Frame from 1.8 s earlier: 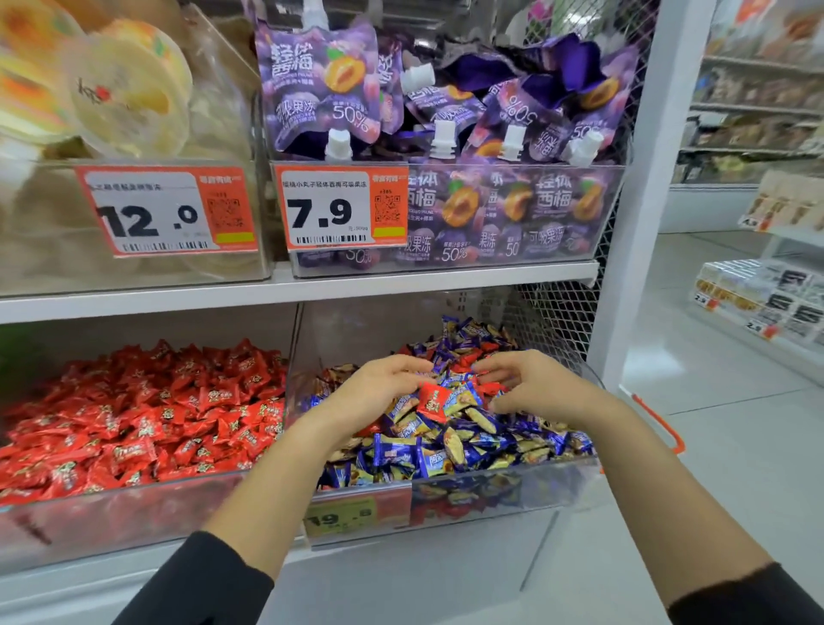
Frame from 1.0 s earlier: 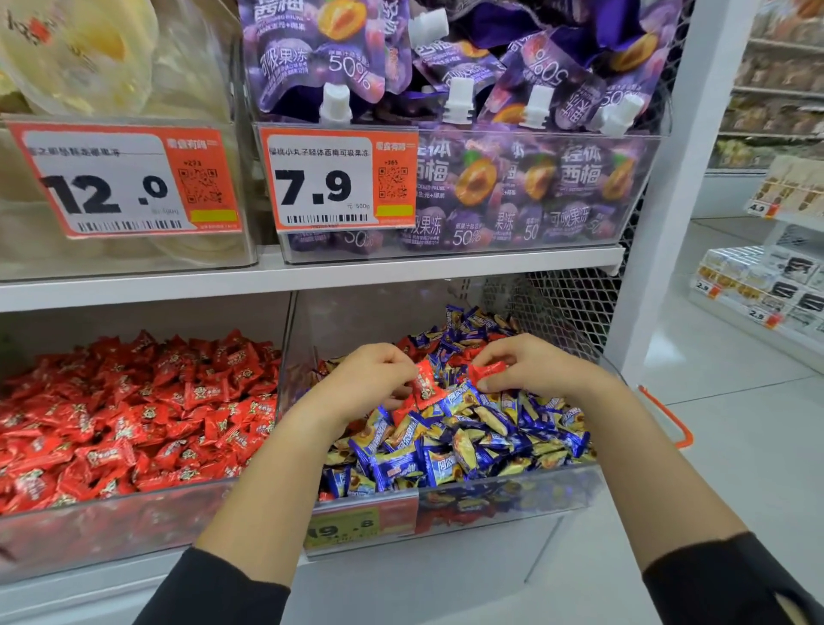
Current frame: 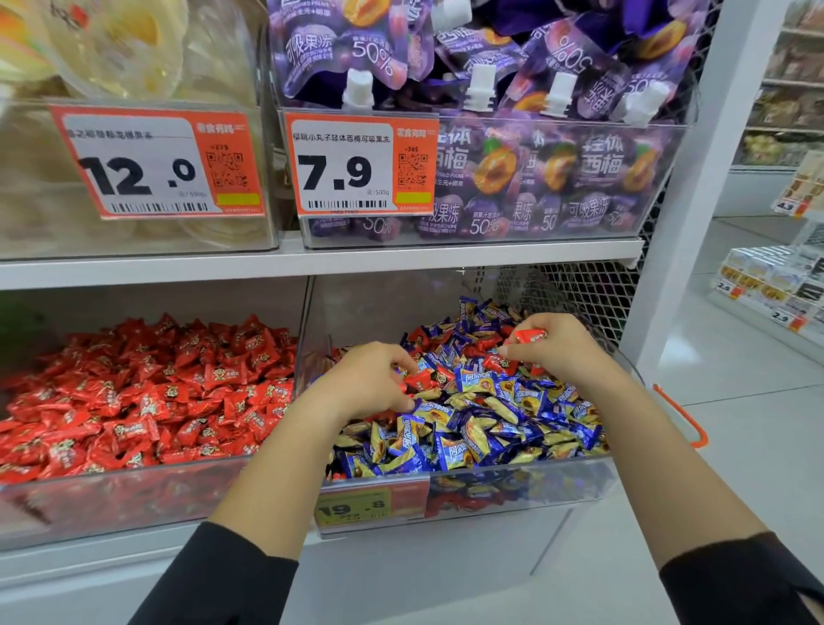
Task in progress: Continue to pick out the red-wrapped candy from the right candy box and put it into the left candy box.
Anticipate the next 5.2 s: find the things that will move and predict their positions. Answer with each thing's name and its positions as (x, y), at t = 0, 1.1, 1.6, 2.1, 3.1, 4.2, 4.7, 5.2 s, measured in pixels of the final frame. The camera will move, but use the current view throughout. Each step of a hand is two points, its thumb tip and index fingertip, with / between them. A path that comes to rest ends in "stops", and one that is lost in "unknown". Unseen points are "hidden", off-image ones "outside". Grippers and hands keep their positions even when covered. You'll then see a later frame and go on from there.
red-wrapped candies: (402, 381) (377, 352) (402, 401) (388, 355) (367, 323) hidden hidden hidden
red-wrapped candies: (525, 338) (476, 330) (440, 374) (498, 330) (470, 329) hidden hidden hidden
left hand: (409, 397)/(420, 364) (393, 362)/(374, 364) (411, 406)/(410, 386) (388, 347)/(379, 346) (389, 328)/(388, 324) (369, 335)/(393, 320) (441, 331)/(401, 353) (496, 328)/(485, 335)
right hand: (495, 346)/(509, 344) (451, 333)/(468, 353) (430, 379)/(420, 350) (474, 329)/(479, 330) (435, 331)/(445, 339) (484, 358)/(489, 343) (494, 386)/(517, 336) (496, 389)/(528, 326)

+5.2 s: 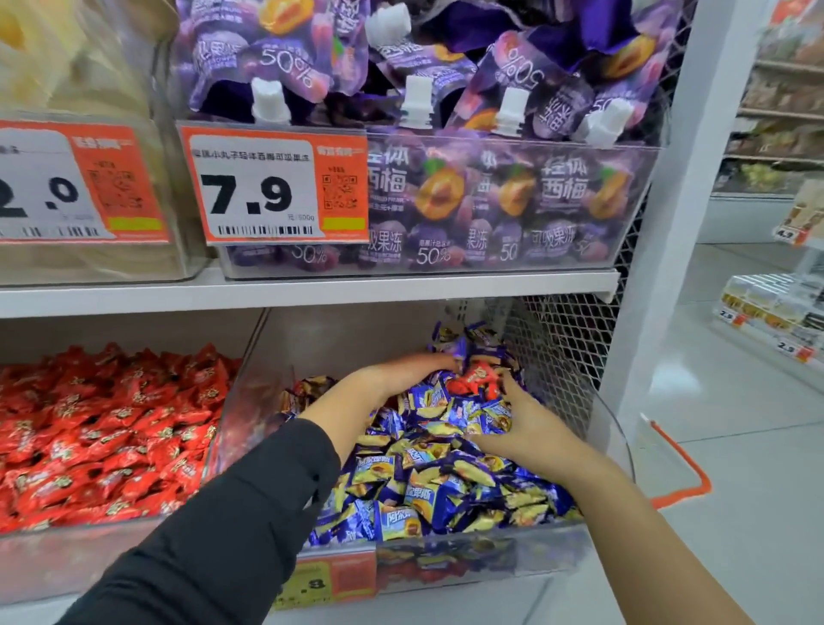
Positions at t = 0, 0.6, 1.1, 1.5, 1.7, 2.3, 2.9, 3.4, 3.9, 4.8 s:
red-wrapped candies: hidden hidden (402, 418) (386, 419) (314, 362) (320, 372) (326, 381) (347, 453) (352, 439) hidden
red-wrapped candies: hidden hidden (471, 398) (470, 396) (472, 396) (479, 403) (435, 401) (404, 399) (472, 338) (484, 396)
pile of blue-wrapped candies: (444, 445) (442, 456) (427, 451) stops
left hand: (467, 364)/(458, 370) (442, 487)/(443, 379) (400, 418)/(421, 395) (410, 418)/(403, 421) (331, 358)/(337, 365) (349, 451)/(330, 461) (357, 407)/(324, 378) (316, 456)/(354, 436) (361, 443)/(342, 451) (390, 380)/(393, 388)
right hand: (464, 433)/(503, 361) (483, 444)/(456, 384) (513, 443)/(501, 401) (481, 390)/(465, 391) (441, 419)/(457, 416) (487, 386)/(478, 406) (460, 370)/(457, 355) (405, 408)/(381, 382) (468, 340)/(451, 336) (464, 399)/(458, 390)

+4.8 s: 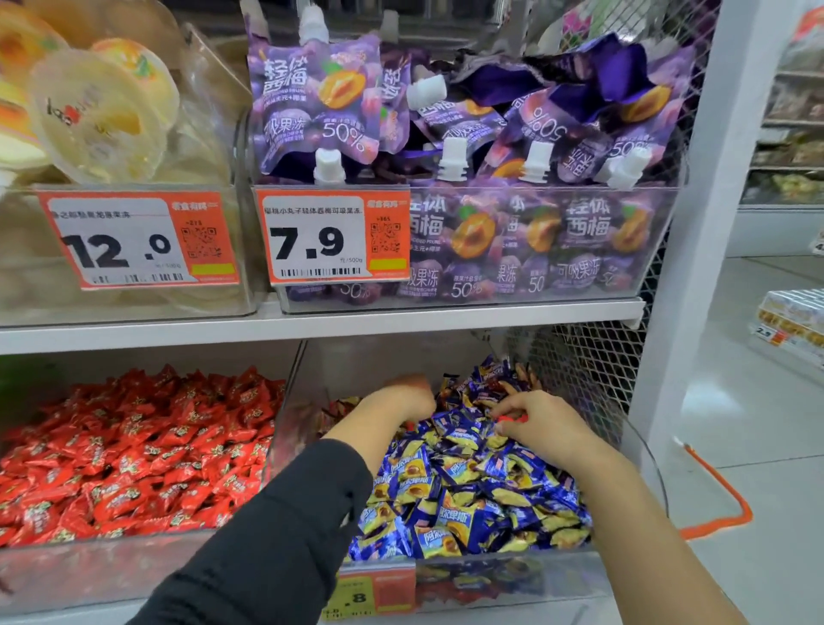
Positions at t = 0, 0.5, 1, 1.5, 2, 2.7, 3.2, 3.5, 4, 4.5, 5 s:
red-wrapped candies: hidden hidden (474, 382) (175, 413) hidden hidden hidden hidden hidden hidden hidden
red-wrapped candies: (512, 417) (527, 401) (527, 404) hidden hidden hidden hidden hidden hidden hidden hidden
pile of blue-wrapped candies: (463, 470) (463, 470) (463, 470) (463, 470) (463, 470) (467, 451) (455, 468) (441, 445) (459, 438) (450, 474) (463, 442)
left hand: (421, 402)/(423, 409) (473, 370)/(454, 386) (478, 380)/(457, 388) (173, 412)/(173, 424) (159, 379)/(183, 382) (294, 455)/(293, 388) (294, 456)/(292, 388) (292, 448)/(285, 385) (291, 453)/(300, 387) (288, 452)/(284, 386) (287, 457)/(301, 390)
right hand: (494, 421)/(487, 412) (511, 401)/(511, 400) (509, 406)/(507, 406) (195, 406)/(223, 423) (288, 416)/(289, 407) (356, 509)/(331, 472) (435, 432)/(434, 414) (328, 545)/(314, 523) (358, 472)/(349, 460) (411, 439)/(426, 402) (367, 483)/(347, 437)

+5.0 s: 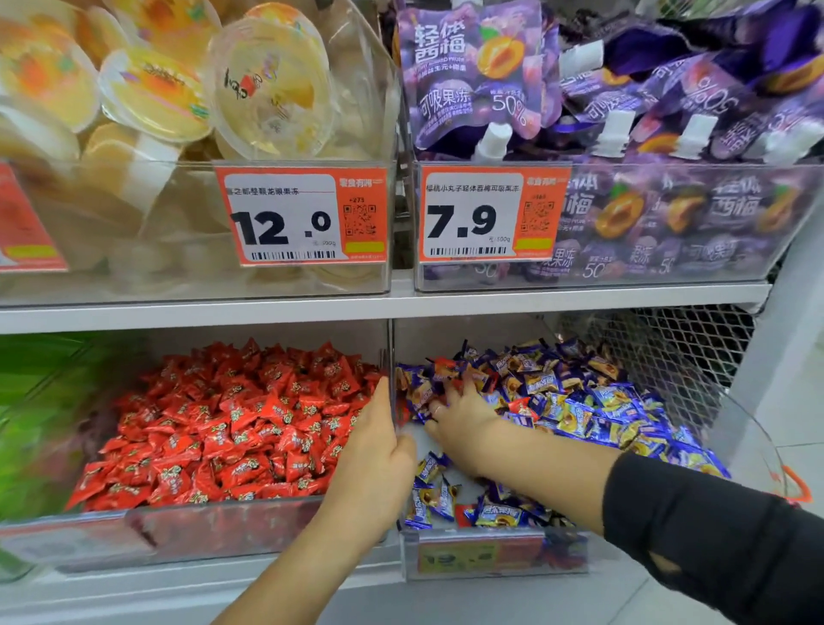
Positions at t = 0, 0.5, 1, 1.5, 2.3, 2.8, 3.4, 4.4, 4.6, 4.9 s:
red-wrapped candies: hidden hidden hidden hidden hidden hidden hidden (495, 405) (483, 407) (509, 458)
pile of blue-wrapped candies: (541, 419) (527, 447) (547, 445) (564, 419) (546, 447) (559, 445) (559, 443) (579, 455) stops
left hand: (401, 430)/(408, 367) (405, 431)/(412, 360) (405, 428)/(404, 362) (403, 430)/(408, 366) (412, 431)/(407, 370) (486, 380)/(468, 387) (520, 353)/(499, 370) (491, 390)/(503, 385) (460, 409)/(480, 395) (530, 483)/(520, 448)
right hand: (451, 456)/(424, 411) (518, 403)/(516, 374) (556, 408)/(552, 381) (419, 511)/(417, 468) (562, 390)/(571, 370) (591, 402)/(602, 384) (567, 401)/(574, 380) (642, 429)/(616, 387) (611, 437)/(597, 407) (576, 431)/(562, 410)

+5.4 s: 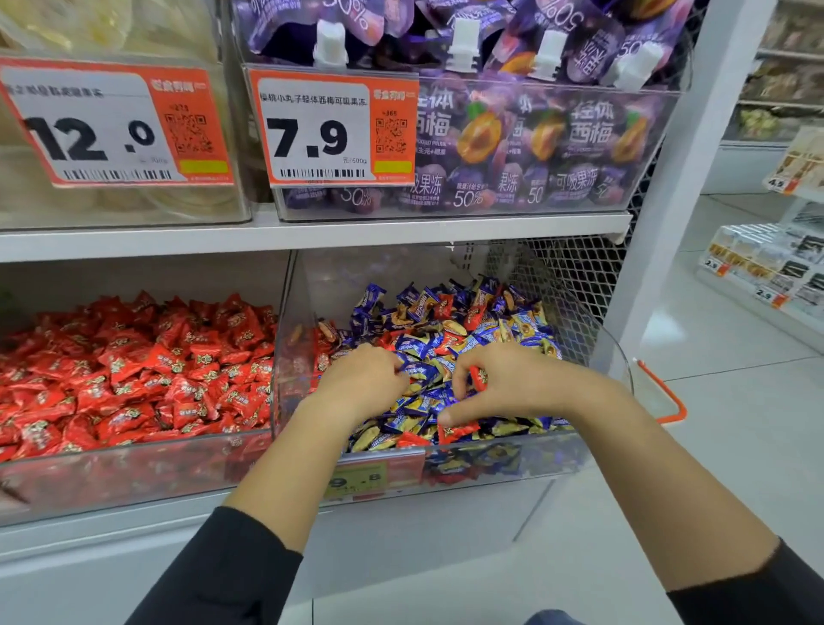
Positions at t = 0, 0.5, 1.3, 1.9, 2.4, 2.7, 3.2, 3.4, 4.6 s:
red-wrapped candies: hidden hidden (403, 414) (361, 307) (376, 336) (384, 350) (391, 355) (374, 336) (143, 323)
red-wrapped candies: (476, 379) (487, 360) (531, 367) (493, 316) (473, 321) (471, 332) (492, 348) (504, 324) (312, 313)
left hand: (402, 372)/(396, 386) (409, 360)/(386, 366) (408, 444)/(426, 433) (376, 314)/(367, 318) (370, 334)/(375, 348) (398, 344)/(409, 343) (405, 368)/(414, 366) (406, 339)/(386, 349) (152, 328)/(147, 319)
right hand: (436, 417)/(458, 400) (458, 386)/(480, 376) (501, 385)/(532, 378) (462, 314)/(461, 323) (487, 329)/(468, 302) (475, 348)/(452, 312) (471, 369)/(462, 354) (471, 333)/(477, 334) (283, 326)/(287, 322)

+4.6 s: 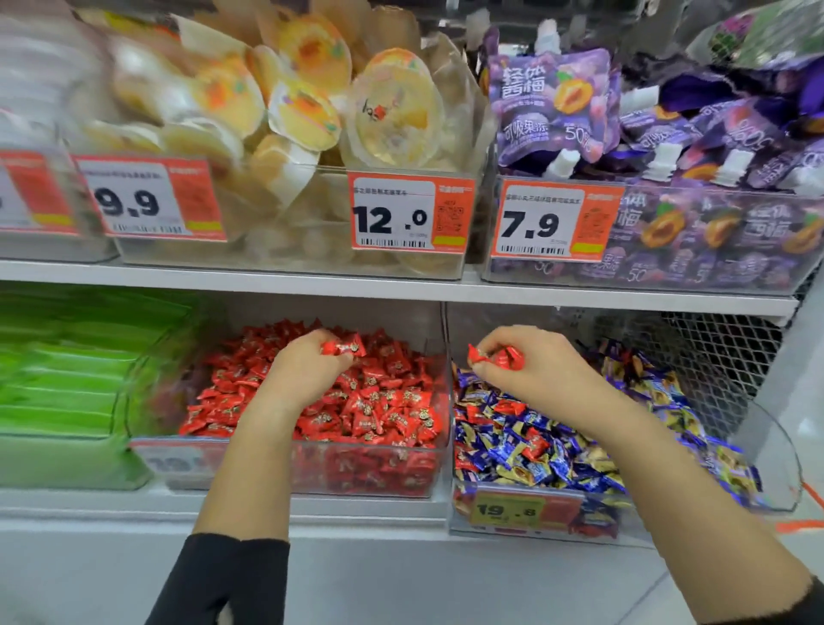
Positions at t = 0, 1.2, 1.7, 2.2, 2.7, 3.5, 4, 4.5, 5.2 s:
red-wrapped candies: hidden hidden hidden hidden hidden hidden (567, 404) (538, 389) hidden
red-wrapped candies: hidden hidden hidden hidden hidden hidden (620, 407) (650, 390) (640, 443)
pile of blue-wrapped candies: (566, 432) (580, 425) (579, 425) (589, 423) (602, 426) (611, 426) (600, 432) stops
left hand: (350, 351)/(341, 343) (505, 387)/(454, 375) (498, 372)/(445, 362) (541, 370)/(524, 379) (548, 339)/(553, 343) (612, 360)/(585, 368) (575, 413)/(573, 400) (549, 403)/(553, 390) (517, 405)/(504, 413)
right hand: (471, 364)/(472, 361) (583, 432)/(588, 397) (586, 434)/(589, 396) (585, 432)/(589, 397) (631, 400)/(631, 355) (600, 435)/(604, 399) (636, 415)/(619, 404) (638, 395)/(646, 390) (604, 457)/(620, 454)

